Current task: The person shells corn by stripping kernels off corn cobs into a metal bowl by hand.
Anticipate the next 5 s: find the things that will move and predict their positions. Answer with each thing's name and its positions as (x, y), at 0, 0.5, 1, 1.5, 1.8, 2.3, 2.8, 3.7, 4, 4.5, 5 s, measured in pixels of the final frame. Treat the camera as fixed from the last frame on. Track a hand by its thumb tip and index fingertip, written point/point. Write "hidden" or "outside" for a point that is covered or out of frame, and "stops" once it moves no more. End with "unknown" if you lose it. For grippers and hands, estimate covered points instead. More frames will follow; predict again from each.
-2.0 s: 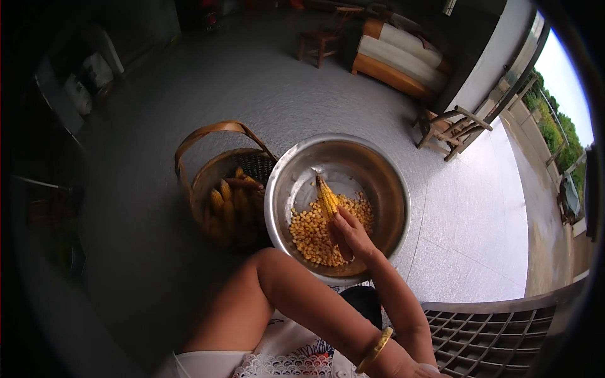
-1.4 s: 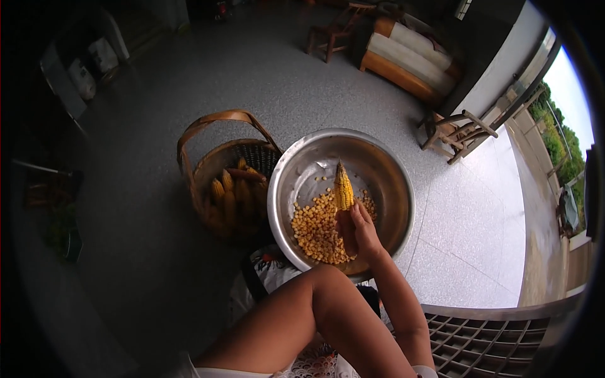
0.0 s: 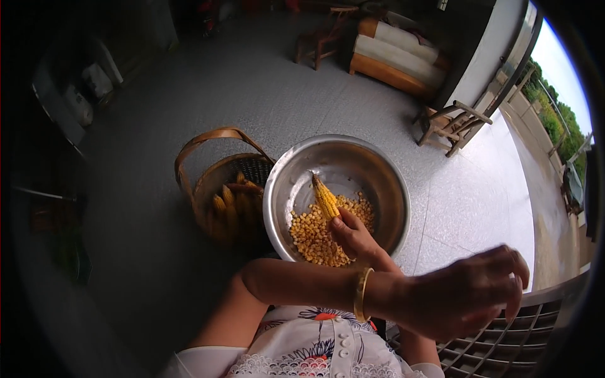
partly shelled yellow corn cob: (333, 214) (330, 210) (331, 218) (331, 220) (332, 222) (332, 221) (331, 224) (330, 226) (326, 217) (331, 221) (331, 223)
left hand: (498, 319)/(506, 311) (318, 159)/(325, 166) (317, 167)/(321, 185) (318, 171)/(322, 188) (319, 171)/(323, 188) (317, 170)/(323, 189) (321, 173)/(325, 191) (319, 172)/(324, 190) (311, 171)/(316, 184) (319, 171)/(326, 190) (323, 174)/(328, 195)
right hand: (335, 218)/(329, 218) (337, 212)/(333, 214) (335, 211)/(329, 221) (333, 213)/(328, 224) (342, 210)/(332, 223) (336, 214)/(328, 222) (336, 217)/(333, 225) (337, 215)/(336, 226) (333, 215)/(330, 216) (342, 210)/(331, 222) (346, 209)/(333, 228)

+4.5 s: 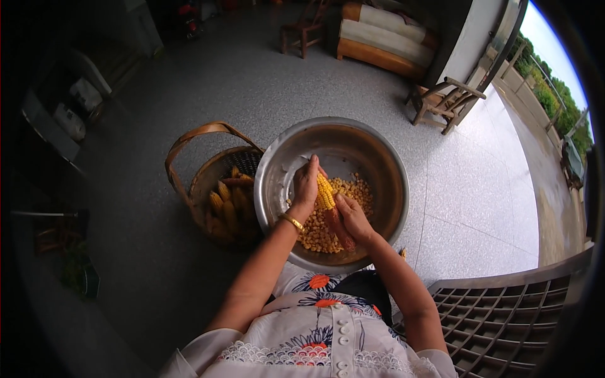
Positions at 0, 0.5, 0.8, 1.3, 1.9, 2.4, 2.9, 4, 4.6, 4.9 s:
left hand: (313, 156)/(321, 175) (317, 159)/(324, 180) (321, 161)/(325, 181) (322, 161)/(327, 182) (309, 160)/(316, 176) (316, 162)/(323, 179) (319, 162)/(326, 181) stops
right hand: (339, 194)/(329, 207) (343, 193)/(331, 213) (337, 196)/(328, 212) (335, 197)/(328, 211) (338, 195)/(329, 209) (340, 195)/(329, 213) (343, 193)/(332, 208) (333, 199)/(329, 207) (340, 199)/(341, 196) (338, 204)/(337, 198)

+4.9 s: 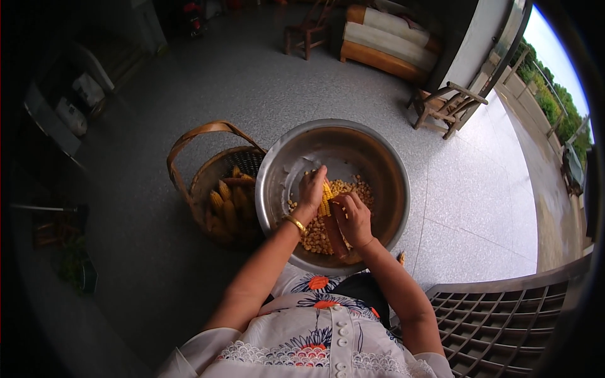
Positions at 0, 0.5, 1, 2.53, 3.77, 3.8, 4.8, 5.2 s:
right hand: (338, 206)/(337, 200) (340, 202)/(342, 203) (330, 205)/(328, 213) (337, 197)/(329, 209) (336, 200)/(333, 215) (337, 200)/(333, 216) (340, 198)/(332, 211) (338, 198)/(329, 212)

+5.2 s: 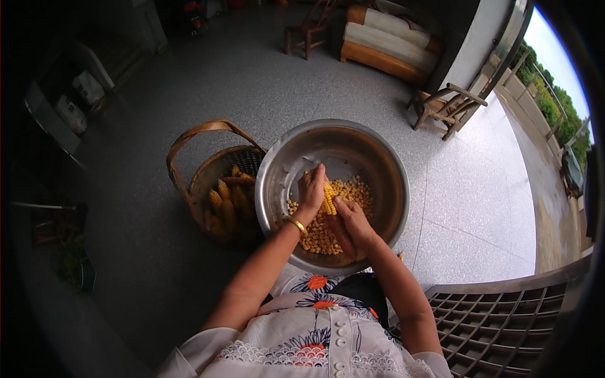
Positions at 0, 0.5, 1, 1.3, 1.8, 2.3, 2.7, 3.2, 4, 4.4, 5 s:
partly shelled yellow corn cob: (333, 213) (332, 212) (329, 208) (329, 210) (332, 212) (330, 212) (331, 212) (351, 191) (353, 187) (352, 190) (342, 187)
left hand: (320, 164)/(325, 182) (320, 165)/(325, 182) (313, 163)/(319, 179) (314, 163)/(321, 180) (320, 166)/(324, 181) (319, 165)/(324, 182) (316, 165)/(322, 182) (334, 171)/(340, 183) (355, 197)/(353, 202) (351, 213)/(353, 208) (343, 205)/(340, 192)
right hand: (337, 198)/(328, 212) (339, 200)/(330, 215) (333, 200)/(330, 216) (339, 198)/(333, 214) (341, 196)/(333, 214) (335, 198)/(329, 215) (341, 194)/(334, 202) (369, 182)/(361, 177) (364, 181)/(357, 182) (365, 185)/(362, 187) (351, 179)/(342, 189)

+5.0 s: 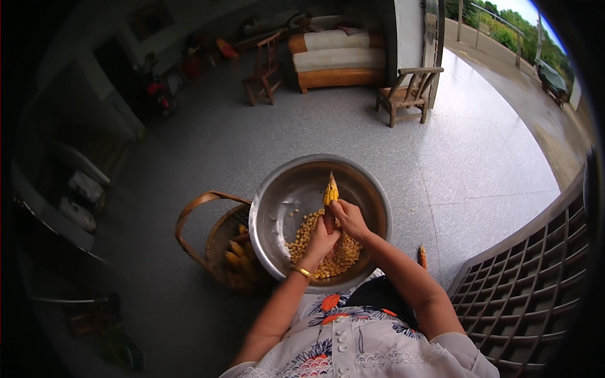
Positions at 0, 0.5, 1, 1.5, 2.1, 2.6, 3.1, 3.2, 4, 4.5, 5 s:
partly shelled yellow corn cob: (330, 211) (323, 211) (321, 209) (323, 209) (320, 209) (321, 210) (324, 212) (324, 213) (324, 213) (319, 211) (315, 208)
left hand: (337, 226)/(331, 216) (333, 224)/(327, 217) (332, 224)/(321, 216) (331, 227)/(320, 217) (330, 228)/(325, 220) (328, 227)/(321, 218) (333, 231)/(330, 222) (333, 231)/(329, 222) (333, 231)/(330, 223) (324, 227)/(323, 226) (316, 213)/(320, 215)
right hand: (333, 201)/(331, 212) (338, 195)/(330, 209) (327, 192)/(326, 205) (336, 188)/(323, 203) (328, 194)/(321, 204) (328, 194)/(323, 204) (331, 196)/(331, 203) (331, 197)/(331, 204) (331, 192)/(331, 202) (331, 193)/(331, 201) (330, 196)/(332, 190)

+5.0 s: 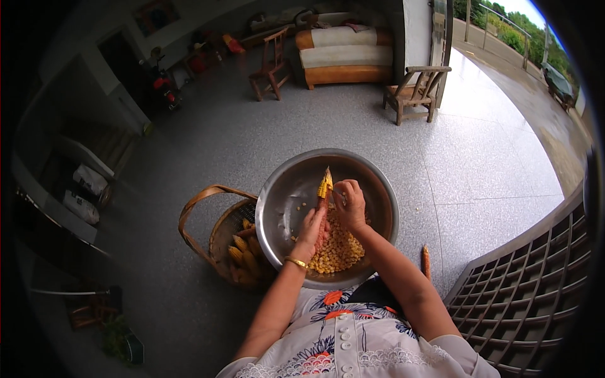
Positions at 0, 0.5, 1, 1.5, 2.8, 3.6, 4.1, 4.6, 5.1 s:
left hand: (322, 209)/(326, 212) (330, 212)/(325, 214) (331, 215)/(321, 211) (335, 216)/(332, 214) (335, 216)/(332, 215) (331, 218)/(321, 213) (331, 213)/(323, 212) (327, 210)/(327, 211) (336, 216)/(333, 212)
right hand: (336, 193)/(339, 186) (335, 194)/(336, 194) (334, 192)/(328, 206) (339, 190)/(337, 202) (337, 191)/(337, 203) (337, 194)/(341, 195) (337, 193)/(341, 197) (339, 187)/(335, 200) (339, 190)/(337, 200)

